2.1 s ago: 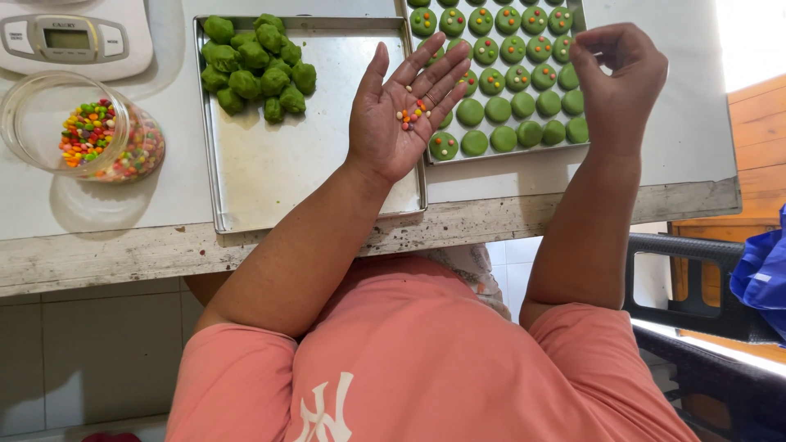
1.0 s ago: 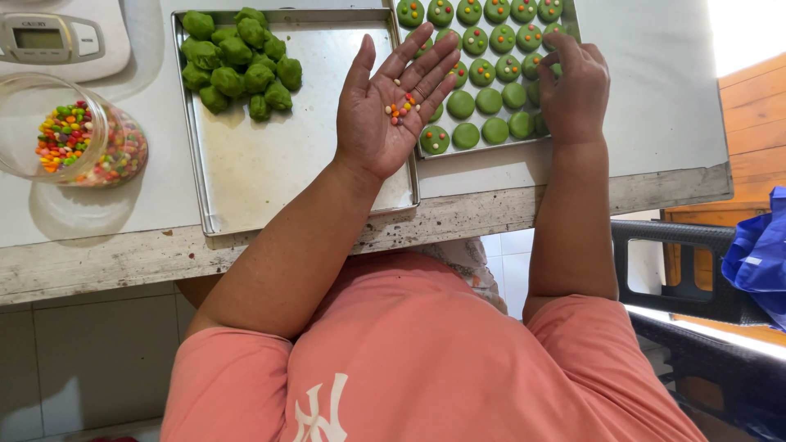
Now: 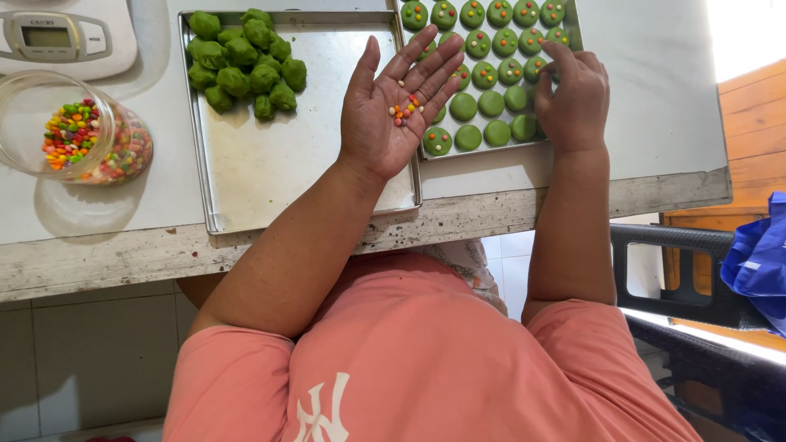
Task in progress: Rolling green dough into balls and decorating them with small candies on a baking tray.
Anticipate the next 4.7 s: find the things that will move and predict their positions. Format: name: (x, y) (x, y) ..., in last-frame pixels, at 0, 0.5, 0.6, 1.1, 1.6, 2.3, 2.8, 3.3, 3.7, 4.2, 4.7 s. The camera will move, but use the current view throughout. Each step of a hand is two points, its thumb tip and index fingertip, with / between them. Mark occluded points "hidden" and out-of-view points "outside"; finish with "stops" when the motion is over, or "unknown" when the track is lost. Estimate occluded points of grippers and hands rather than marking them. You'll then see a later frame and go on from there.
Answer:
handful of small colorful candies: (405, 109) (405, 111) (406, 110) (394, 113) (390, 119) (397, 115) (397, 115) (398, 116) (403, 110) stops
left hand: (374, 42)/(434, 32) (375, 42)/(434, 33) (375, 42)/(435, 33) (363, 40)/(428, 29) (357, 42)/(424, 24) (363, 41)/(428, 28) (364, 41)/(427, 26) (364, 41)/(427, 27) (367, 43)/(428, 29) stops
right hand: (550, 77)/(544, 47) (555, 53)/(549, 33) (544, 43)/(536, 30) (395, 104)/(391, 88) (402, 105)/(401, 118) (405, 103)/(409, 104) (404, 104)/(397, 96) (415, 100)/(406, 96) (422, 96)/(418, 87) (587, 43)/(601, 16) (589, 65)/(593, 33)

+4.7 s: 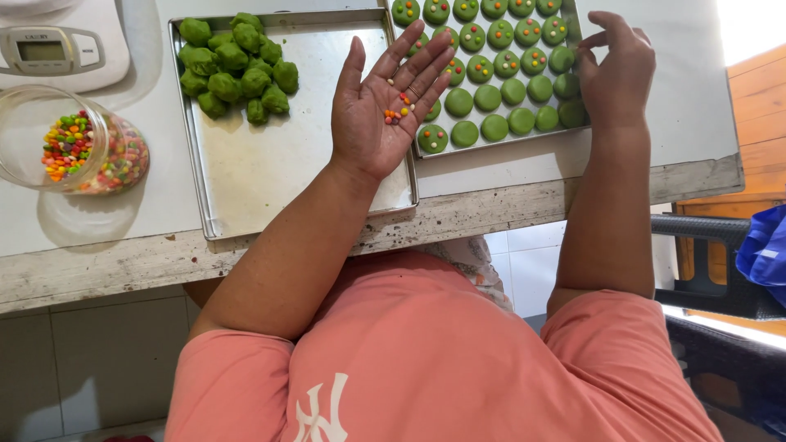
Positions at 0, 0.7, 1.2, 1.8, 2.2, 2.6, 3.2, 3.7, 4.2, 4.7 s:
right hand: (589, 52)/(592, 19) (583, 56)/(577, 23) (531, 34)/(525, 20) (407, 90)/(403, 92) (415, 92)/(419, 97) (584, 43)/(589, 39) (576, 61)/(577, 58) (588, 65)/(569, 61) (533, 41)/(521, 41) (408, 81)/(411, 83)

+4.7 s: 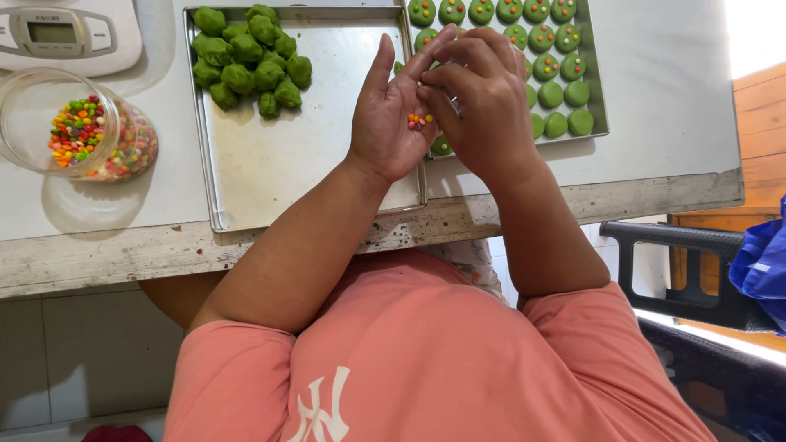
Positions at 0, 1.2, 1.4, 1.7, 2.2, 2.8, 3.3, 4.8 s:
handful of small colorful candies: (418, 120) (407, 108) (406, 108) (406, 107) (408, 111) hidden hidden (412, 107)
left hand: (386, 38)/(457, 28) (369, 35)/(430, 19) (368, 36)/(429, 18) (369, 33)/(430, 17) (371, 37)/(433, 21) (366, 37)/(433, 17) (364, 37)/(431, 17) (371, 36)/(434, 18)
right hand: (426, 81)/(429, 84) (578, 60)/(579, 61) (574, 60)/(578, 67) (574, 63)/(576, 66) (521, 60)/(518, 58) (418, 97)/(409, 117) (404, 101)/(403, 111) (593, 89)/(589, 85)

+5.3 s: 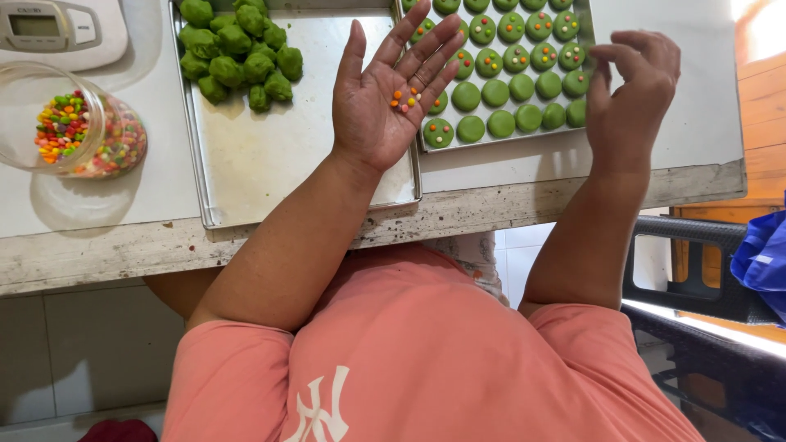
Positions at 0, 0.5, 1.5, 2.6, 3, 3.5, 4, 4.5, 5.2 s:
right hand: (600, 62)/(587, 53) (428, 79)/(418, 85) (527, 59)/(535, 60) (604, 97)/(590, 87) (599, 77)/(589, 66) (411, 94)/(408, 87) (454, 67)/(457, 73) (586, 78)/(586, 75) (596, 83)/(583, 74)

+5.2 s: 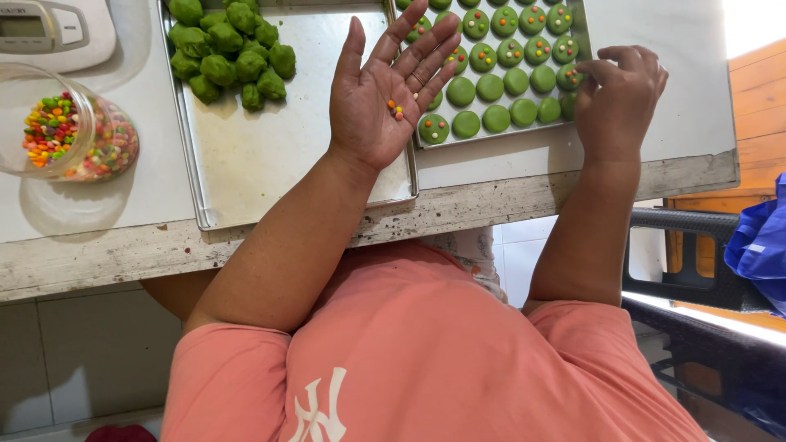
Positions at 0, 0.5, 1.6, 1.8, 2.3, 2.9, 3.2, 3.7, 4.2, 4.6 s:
right hand: (589, 77)/(577, 67) (554, 50)/(546, 44) (393, 89)/(387, 99) (398, 91)/(394, 105) (513, 40)/(514, 45) (467, 74)/(471, 78) (477, 80)/(470, 79) (478, 64)/(471, 58) (414, 96)/(417, 94) (423, 95)/(432, 97)

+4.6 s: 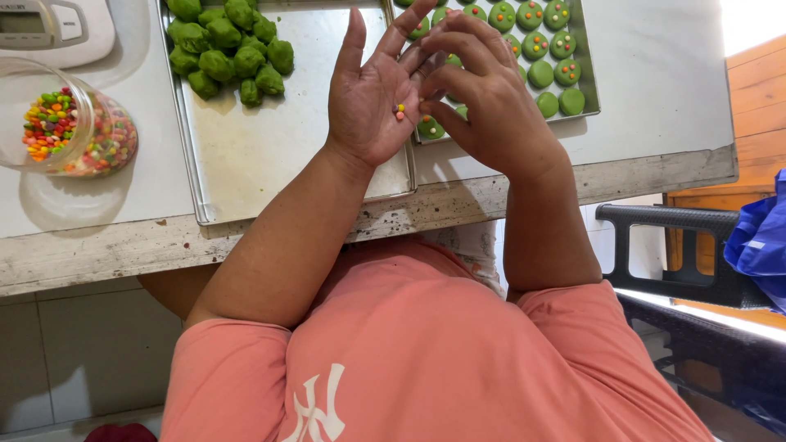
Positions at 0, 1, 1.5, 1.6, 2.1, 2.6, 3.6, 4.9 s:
handful of small colorful candies: (399, 112) (393, 105) (392, 104) (391, 102) (393, 104) (393, 105) (384, 103) hidden
left hand: (353, 15)/outside (349, 16)/(410, 6) (349, 15)/(408, 6) (348, 15)/(406, 8) (349, 15)/(409, 8) (347, 19)/(407, 8) (345, 17)/(404, 7) (322, 17)/(349, 25)
right hand: (421, 89)/(430, 91) (480, 68)/(488, 68) (473, 78)/(476, 81) (470, 80)/(476, 84) (474, 75)/(470, 67) (401, 107)/(406, 105) (469, 74)/(472, 73) (573, 35)/(584, 9)

